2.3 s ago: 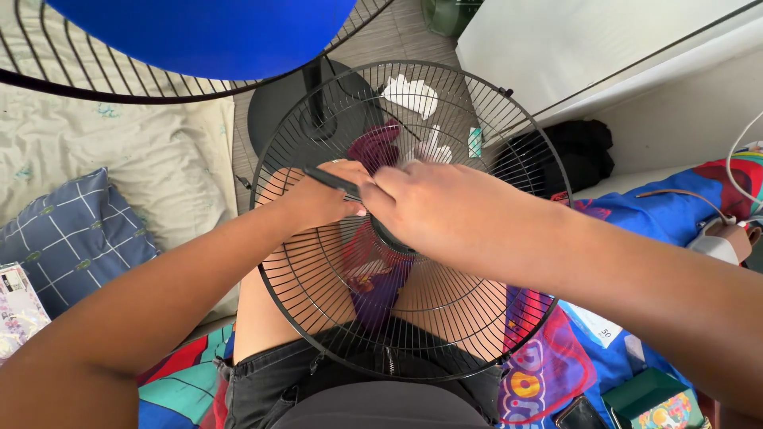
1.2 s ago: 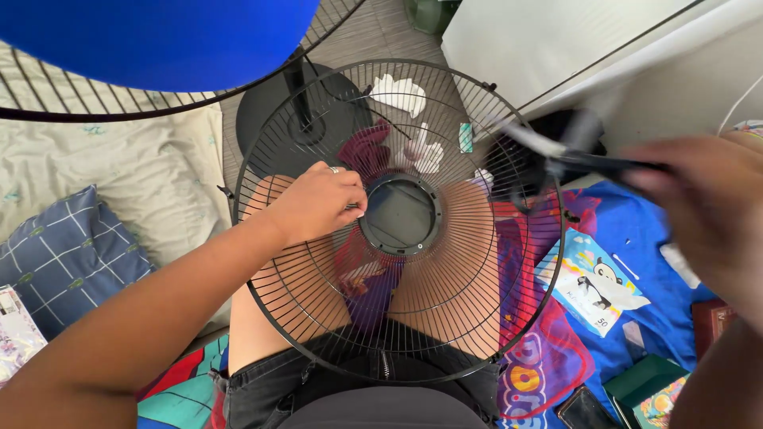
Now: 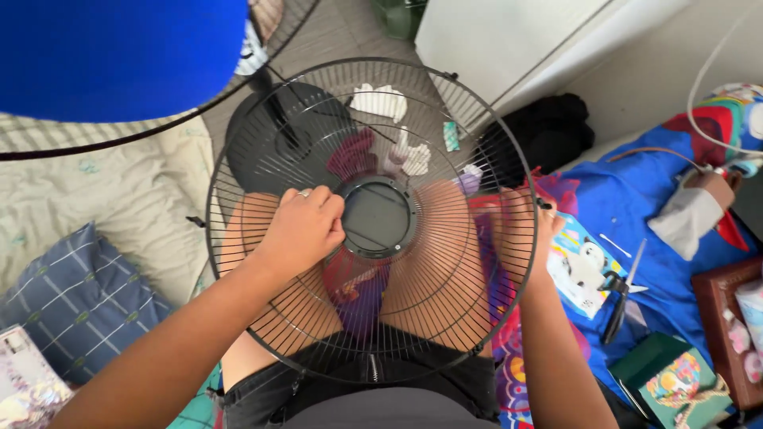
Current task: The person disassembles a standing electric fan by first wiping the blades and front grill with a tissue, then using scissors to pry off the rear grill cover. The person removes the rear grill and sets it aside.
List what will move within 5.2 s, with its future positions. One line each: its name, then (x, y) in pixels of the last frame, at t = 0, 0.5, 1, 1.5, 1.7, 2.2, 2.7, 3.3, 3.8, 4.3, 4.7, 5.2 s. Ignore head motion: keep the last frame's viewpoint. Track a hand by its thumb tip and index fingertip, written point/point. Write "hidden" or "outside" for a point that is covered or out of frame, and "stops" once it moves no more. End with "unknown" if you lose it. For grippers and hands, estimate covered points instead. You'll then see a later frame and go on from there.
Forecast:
black wire fan grill: (374, 218) (367, 196) (376, 209) (379, 205) (378, 205) (428, 202) (409, 197) (407, 200) (432, 206) (452, 210) (466, 190) (464, 194)
black-handled scissors: (622, 292) (622, 292) (622, 292) (622, 292) (622, 292) (622, 292) (622, 292) (622, 292) (622, 292) (622, 292) (627, 275) outside
left hand: (335, 221)/(334, 213) (317, 218)/(318, 211) (324, 224)/(327, 218) (316, 223)/(318, 214) (323, 220)/(318, 212) (368, 211)/(366, 195) (355, 196)/(353, 191) (357, 202)/(350, 195) (208, 224)/(232, 205) (385, 165)/(464, 180) (391, 145)/(492, 157) (370, 160)/(476, 177)
right hand: (497, 218)/(506, 197) (460, 173)/(404, 177) (448, 199)/(404, 190) (456, 204)/(411, 192) (459, 207)/(411, 193) unknown

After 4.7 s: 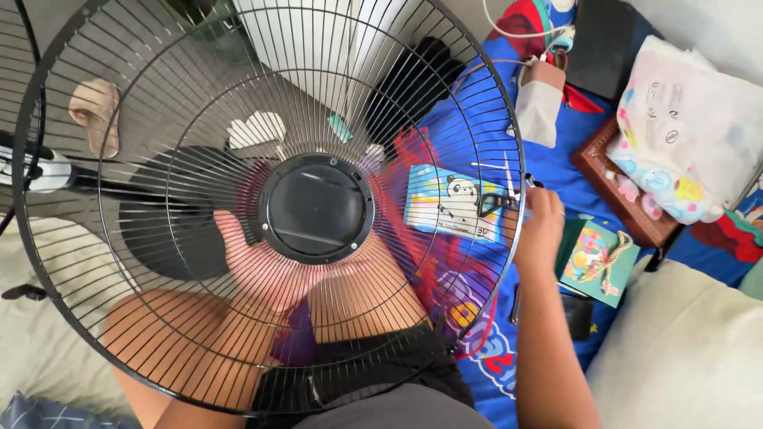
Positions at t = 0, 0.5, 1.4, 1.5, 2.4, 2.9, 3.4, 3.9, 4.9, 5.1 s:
black wire fan grill: (308, 206) (274, 229) (196, 264) (194, 262) (191, 258) (193, 257) stops
black-handled scissors: (510, 203) (650, 199) (199, 354) (195, 350) (141, 363) (168, 347) (151, 355) (152, 354) (78, 363) (75, 378)
left hand: (212, 201)/(310, 167) (195, 225)/(309, 191) (153, 306)/(249, 257) (155, 310)/(249, 261) (165, 318)/(245, 274) (170, 317)/(244, 278) (176, 316)/(243, 281) (181, 316)/(242, 284) (193, 314)/(242, 292) (197, 309)/(243, 289)
right hand: (505, 203)/(517, 189) (619, 206)/(627, 202) (287, 297)/(265, 275) (285, 294)/(265, 274) (261, 308)/(230, 273) (272, 300)/(248, 270) (265, 301)/(240, 271) (267, 301)/(243, 273) (276, 308)/(206, 290) (277, 314)/(203, 292)

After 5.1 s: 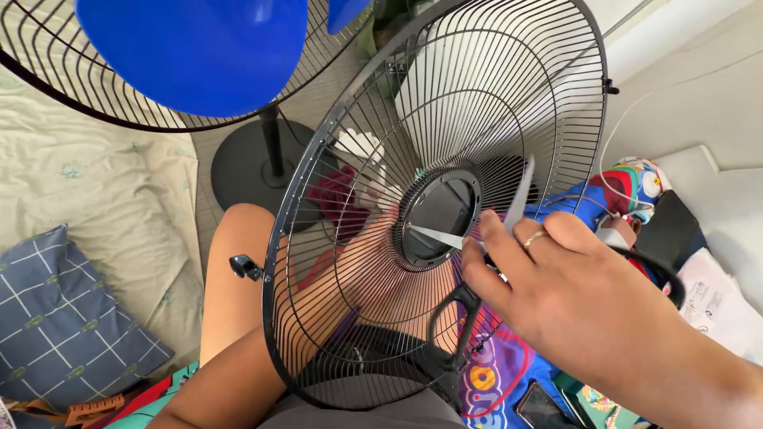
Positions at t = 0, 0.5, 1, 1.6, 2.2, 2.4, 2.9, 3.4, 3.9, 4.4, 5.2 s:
black wire fan grill: (436, 214) (446, 214) (429, 214) (377, 221) (321, 231) stops
black-handled scissors: hidden hidden hidden (432, 214) (352, 166) (300, 160) (295, 171) (304, 163) (296, 190) (288, 193) (278, 193)
left hand: (349, 248)/(387, 254) (363, 244)/(396, 251) (394, 227)/(420, 233) (329, 191)/(365, 203) (169, 228)/(178, 218) (181, 175)/(181, 161) (292, 205)/(273, 200) (284, 246)/(279, 235) (254, 190)/(266, 161) (290, 234)/(298, 208) (291, 245)/(295, 231)
right hand: (526, 289)/(482, 243) (542, 292)/(531, 261) (514, 268)/(501, 234) (408, 225)/(398, 206) (336, 232)/(340, 223) (317, 236)/(322, 227) (319, 262)/(307, 253) (297, 204)/(331, 147) (309, 224)/(297, 215) (320, 220)/(324, 211) (307, 174)/(328, 174)

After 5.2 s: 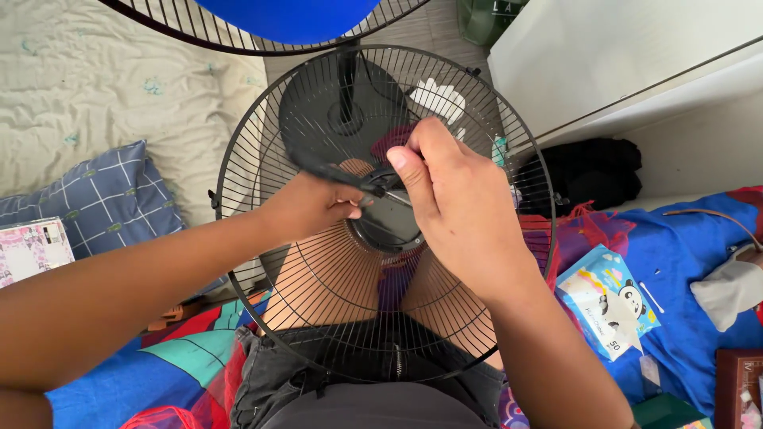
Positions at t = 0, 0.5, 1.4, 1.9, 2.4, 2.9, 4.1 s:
black-handled scissors: (372, 185) (425, 180) outside outside outside outside (458, 200)
small silver screw: hidden (360, 198) (618, 284) (667, 324) (690, 303) hidden hidden
left hand: (356, 217)/(361, 203) (334, 222)/(347, 202) (611, 283)/(614, 276) (658, 324)/(666, 321) (708, 305)/(713, 280) (502, 201)/(501, 184) (395, 166)/(404, 157)
right hand: (394, 150)/(417, 152) (504, 122)/(513, 140) (615, 368)/(613, 369) (650, 353)/(657, 350) (685, 308)/(688, 307) (681, 316)/(680, 311) (449, 214)/(488, 169)

